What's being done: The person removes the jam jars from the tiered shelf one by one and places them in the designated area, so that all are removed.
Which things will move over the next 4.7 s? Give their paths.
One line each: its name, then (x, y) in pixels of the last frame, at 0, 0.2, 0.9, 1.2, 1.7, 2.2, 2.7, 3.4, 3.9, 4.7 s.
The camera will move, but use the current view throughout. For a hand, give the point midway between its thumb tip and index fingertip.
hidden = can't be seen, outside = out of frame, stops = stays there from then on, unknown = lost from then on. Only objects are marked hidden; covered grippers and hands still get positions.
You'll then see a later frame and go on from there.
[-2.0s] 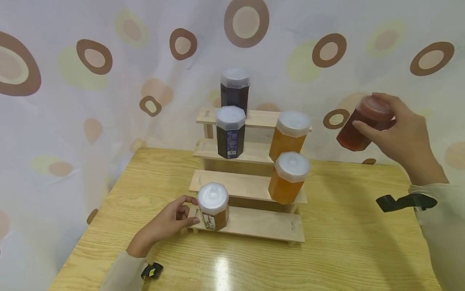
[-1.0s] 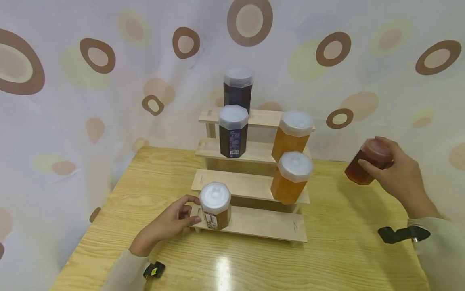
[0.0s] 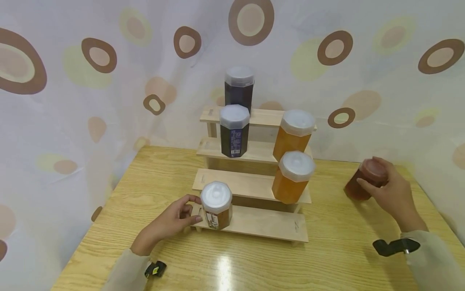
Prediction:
red jam jar with red lid: (366, 179) (366, 180) (362, 179) (363, 177) (362, 175) (359, 175) (356, 180) stops
right hand: (367, 168) (366, 168) (363, 169) (363, 166) (365, 165) (364, 164) (376, 147) (360, 119) (340, 103) (305, 82)

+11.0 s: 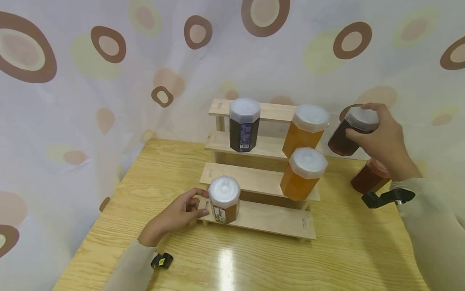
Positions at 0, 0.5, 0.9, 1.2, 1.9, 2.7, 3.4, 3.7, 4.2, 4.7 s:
dark jam jar with white lid: (352, 132) (347, 149) (345, 156) (343, 160) (340, 164) (337, 166) (337, 167) (338, 167) (334, 174) (334, 174)
right hand: (355, 118) (350, 136) (346, 143) (343, 148) (339, 153) (338, 156) (338, 156) (339, 156) (344, 152) (341, 140)

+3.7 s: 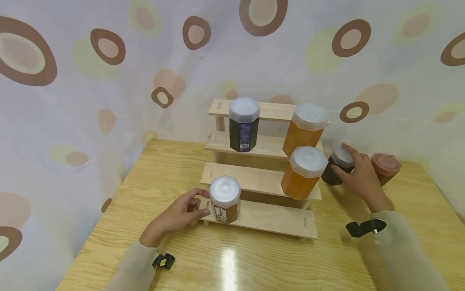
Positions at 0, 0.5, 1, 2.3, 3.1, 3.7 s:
right hand: (339, 154) (345, 150) (341, 139) (320, 125) (316, 123) (306, 122)

